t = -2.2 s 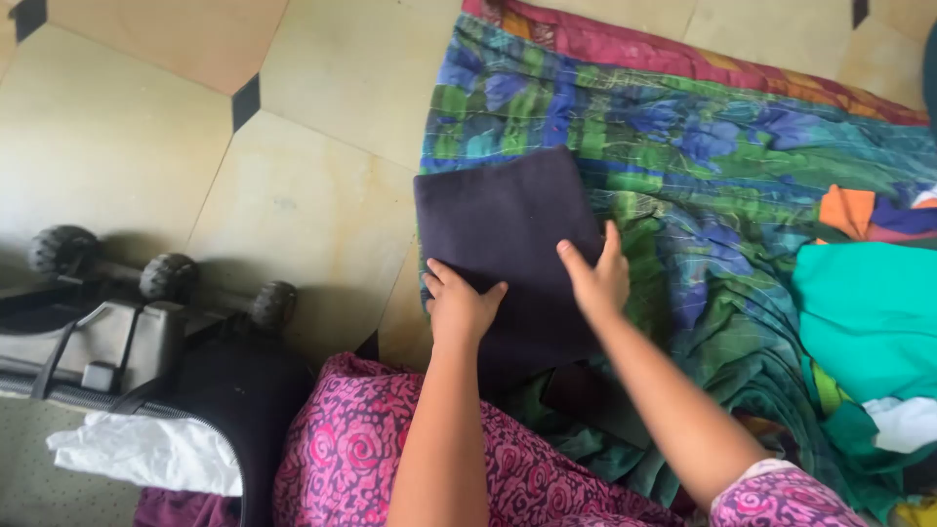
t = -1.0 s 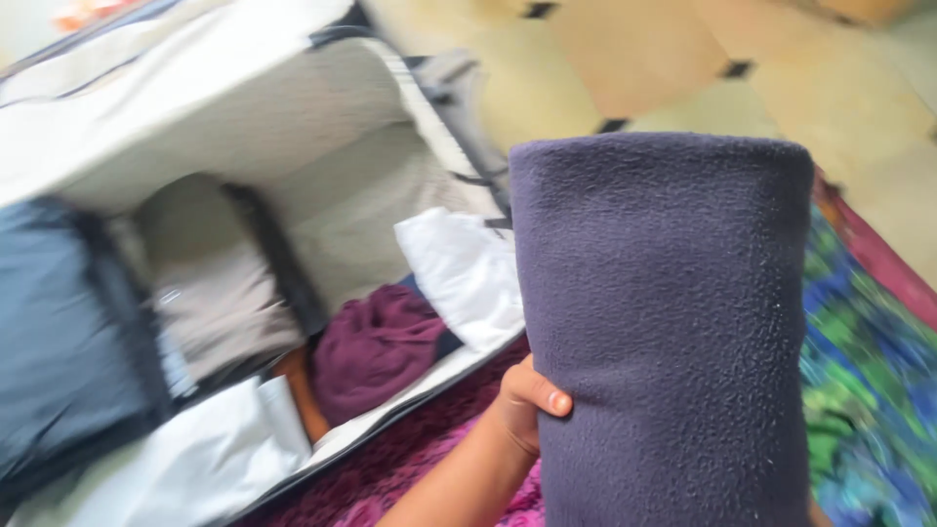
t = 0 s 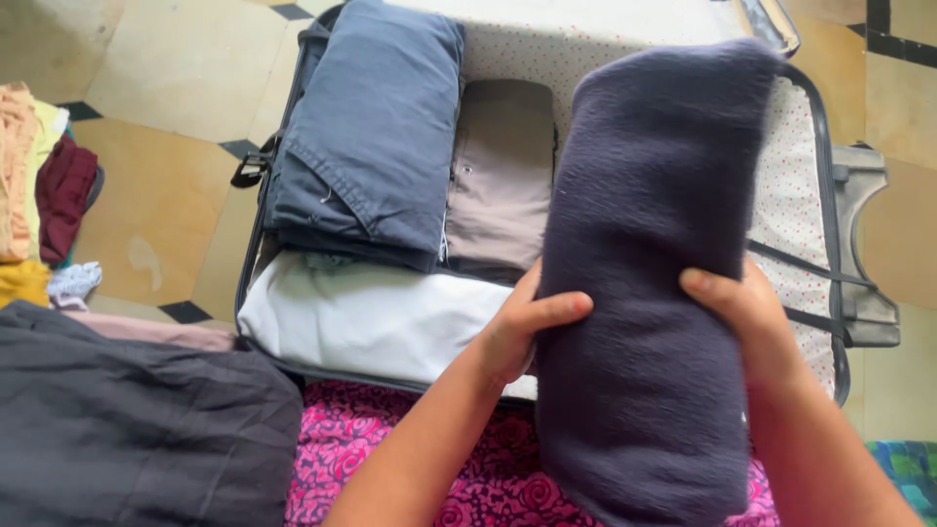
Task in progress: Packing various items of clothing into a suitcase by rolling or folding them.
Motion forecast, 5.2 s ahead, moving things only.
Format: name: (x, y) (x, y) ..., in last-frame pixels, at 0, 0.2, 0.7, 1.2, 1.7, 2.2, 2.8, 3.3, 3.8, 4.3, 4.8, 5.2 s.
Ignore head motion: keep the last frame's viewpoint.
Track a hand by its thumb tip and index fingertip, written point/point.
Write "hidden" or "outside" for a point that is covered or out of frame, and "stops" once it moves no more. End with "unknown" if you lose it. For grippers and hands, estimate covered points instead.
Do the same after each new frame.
dark purple fleece sweater: (651, 278) (637, 216) (526, 125) (526, 135) (535, 154) (531, 159) (535, 150) (556, 163) (519, 160) (509, 171) (424, 233) (423, 233)
left hand: (580, 303)/(596, 237) (563, 217)/(570, 180) (552, 138)/(533, 85) (566, 123)/(569, 80) (561, 123)/(561, 84) (567, 140)/(566, 85) (543, 232)/(530, 180) (564, 147)/(538, 101) (556, 167)/(529, 92) (455, 124)/(466, 125) (273, 202)/(290, 189) (274, 244)/(279, 225)
right hand: (697, 280)/(681, 214) (696, 175)/(639, 154) (549, 127)/(526, 147) (532, 186)/(573, 127) (486, 229)/(515, 175) (480, 247)/(504, 194) (536, 279)/(525, 231) (547, 253)/(561, 212) (556, 214)/(573, 185) (624, 192)/(587, 192) (606, 224)/(611, 203) (530, 231)/(532, 203)

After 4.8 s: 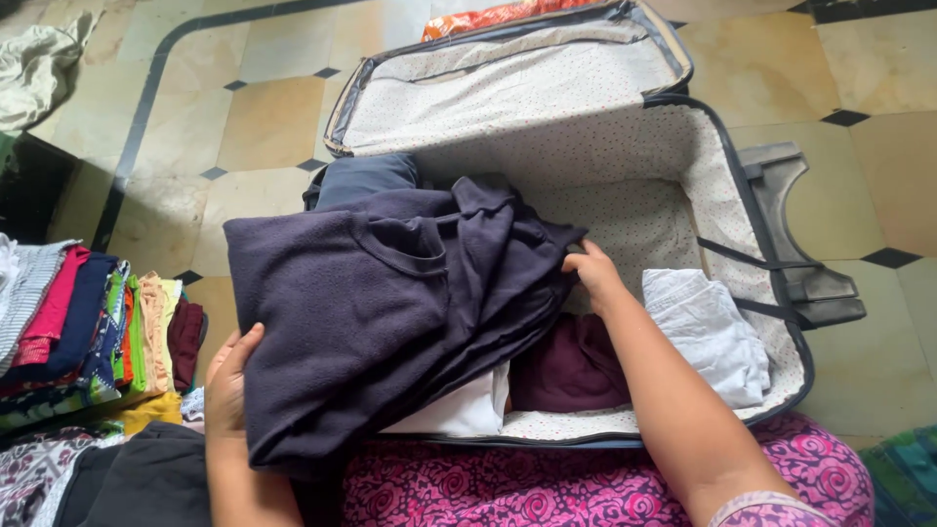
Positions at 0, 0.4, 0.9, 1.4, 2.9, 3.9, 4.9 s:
dark purple fleece sweater: (392, 315) (390, 314) (398, 317) (384, 315) (385, 320) (355, 305) (359, 299)
left hand: (256, 324)/(273, 310) (280, 354)/(285, 338) (309, 329)/(276, 299) (543, 323)/(524, 267) (472, 307)/(459, 279) (356, 254)/(349, 251) (323, 316)/(291, 274)
right hand: (563, 262)/(569, 241) (472, 291)/(467, 268) (571, 255)/(553, 276) (536, 266)/(529, 279) (503, 287)/(491, 290) (399, 323)/(384, 296) (363, 286)/(372, 245)

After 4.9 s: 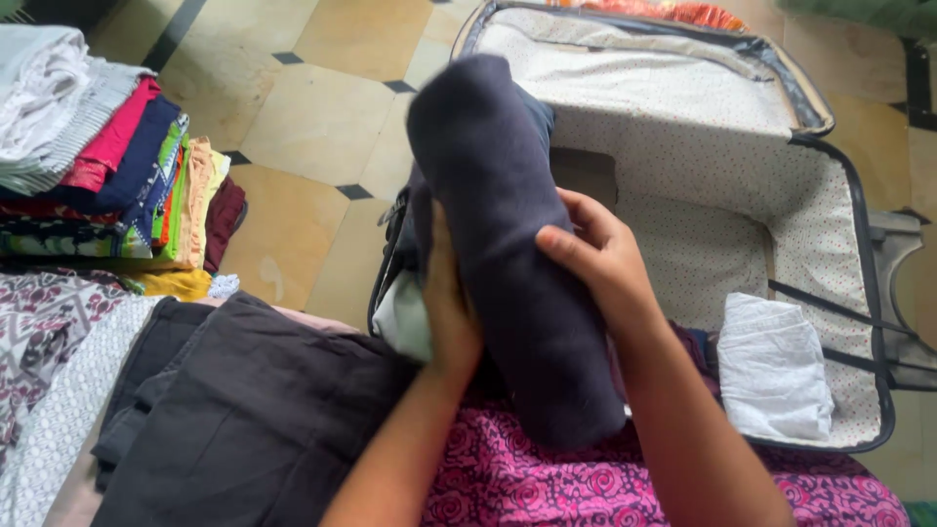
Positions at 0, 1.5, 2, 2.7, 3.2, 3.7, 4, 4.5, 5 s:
dark purple fleece sweater: (512, 249) (618, 223) (567, 213) (578, 214) (585, 214) (585, 214) (585, 214) (574, 236) (578, 213)
left hand: (447, 254)/(431, 201) (630, 207)/(588, 199) (516, 213)/(515, 155) (532, 202)/(510, 145) (526, 198)/(508, 150) (533, 194)/(515, 146) stops
right hand: (538, 237)/(529, 200) (629, 247)/(662, 212) (543, 201)/(555, 163) (545, 204)/(555, 164) (531, 268)/(552, 217) (525, 269)/(549, 211) (578, 211)/(576, 191) (569, 170)/(583, 161) (530, 261)/(549, 213)

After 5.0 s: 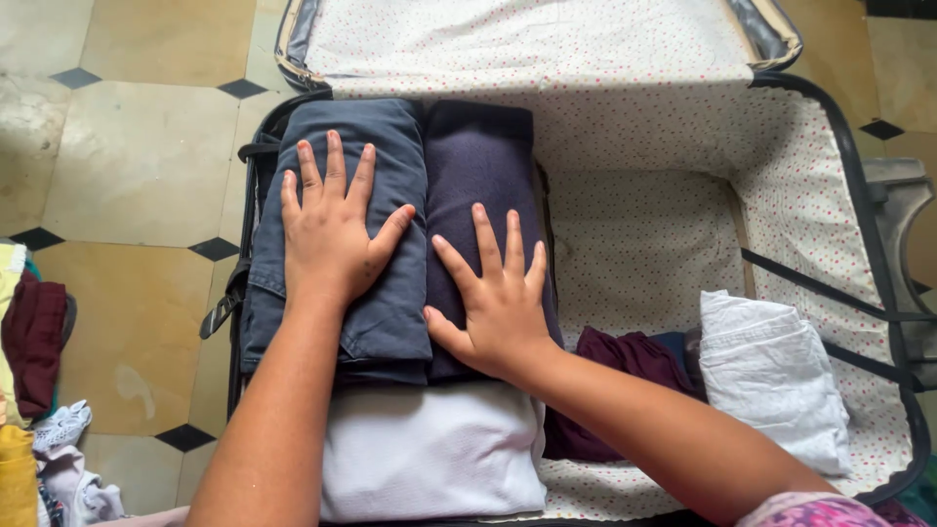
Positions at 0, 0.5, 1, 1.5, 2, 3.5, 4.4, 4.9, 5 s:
black suitcase strap with buckle: (218, 315) (218, 315) (218, 315) (218, 315) (218, 315) (218, 315) (199, 284) (227, 300) (234, 298)
left hand: (409, 210)/(366, 144) (410, 211)/(365, 142) (405, 208)/(359, 141) (395, 202)/(358, 144) (389, 198)/(368, 149) (371, 234)/(342, 183) (214, 283)/(197, 276) (230, 309)/(230, 303) (233, 308)/(229, 302)

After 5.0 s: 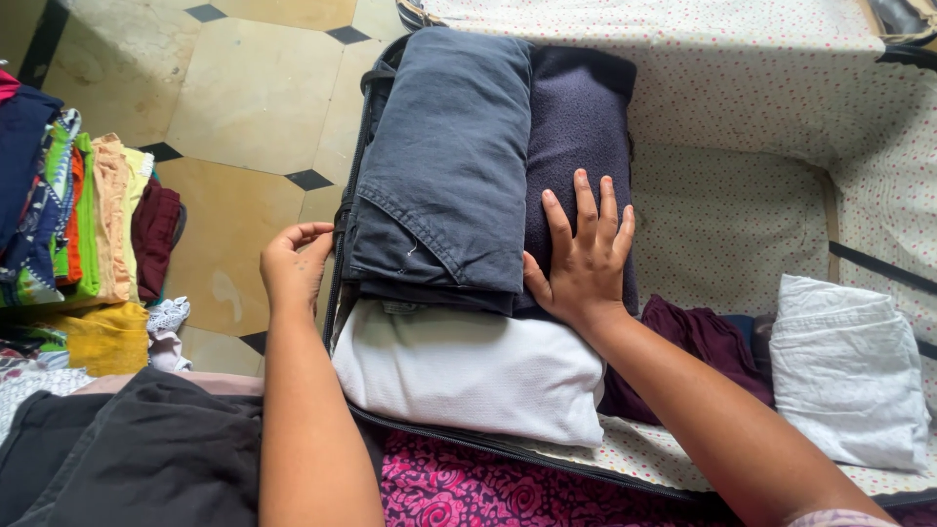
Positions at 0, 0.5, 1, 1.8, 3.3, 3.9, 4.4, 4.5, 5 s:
black suitcase strap with buckle: (337, 225) (338, 214) (254, 250) (323, 233) (334, 239) stops
left hand: (335, 234)/(331, 228) (319, 214)/(309, 207) (221, 257)/(203, 259) (326, 240)/(328, 228) (507, 186)/(485, 131) (503, 186)/(481, 133) (502, 188)/(481, 134) (503, 188)/(481, 133) (509, 186)/(483, 122)
right hand: (522, 252)/(549, 192) (521, 251)/(548, 192) (522, 250)/(548, 191) (518, 250)/(544, 191) (645, 215)/(624, 189) (638, 193)/(631, 171) (524, 224)/(556, 148) (524, 224)/(554, 148) (519, 207)/(532, 153)

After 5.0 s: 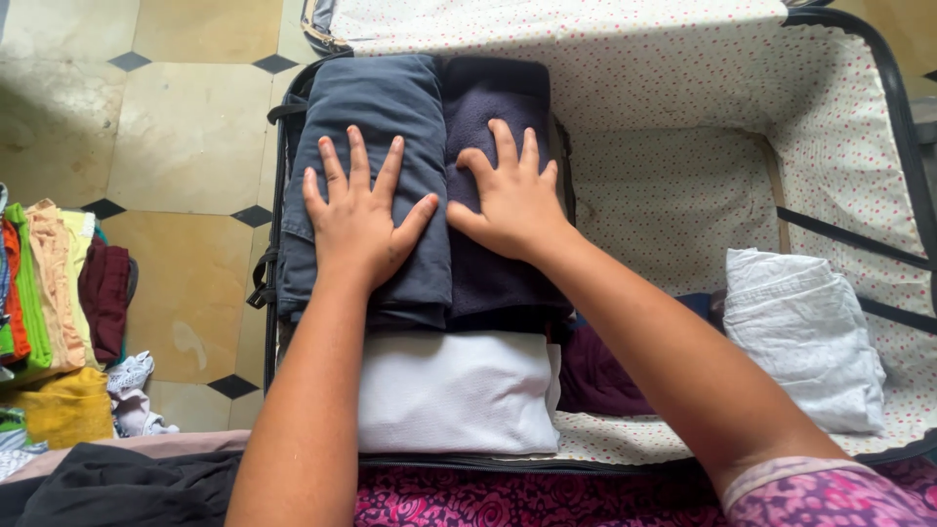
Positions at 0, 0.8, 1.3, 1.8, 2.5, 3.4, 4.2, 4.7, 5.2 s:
charcoal grey trousers: (132, 489) (132, 489) (132, 489) (132, 489) (132, 489) (323, 411) (602, 373) (580, 326) (527, 363)
left hand: (432, 199)/(397, 136) (440, 144)/(409, 84) (435, 192)/(399, 133) (417, 356)/(401, 300) outside outside outside (338, 408)/(372, 345) (254, 439)/(274, 395)
right hand: (449, 217)/(456, 160) (437, 157)/(461, 94) (441, 193)/(449, 137) (444, 323)/(439, 258) outside outside outside outside (845, 405)/(854, 322)

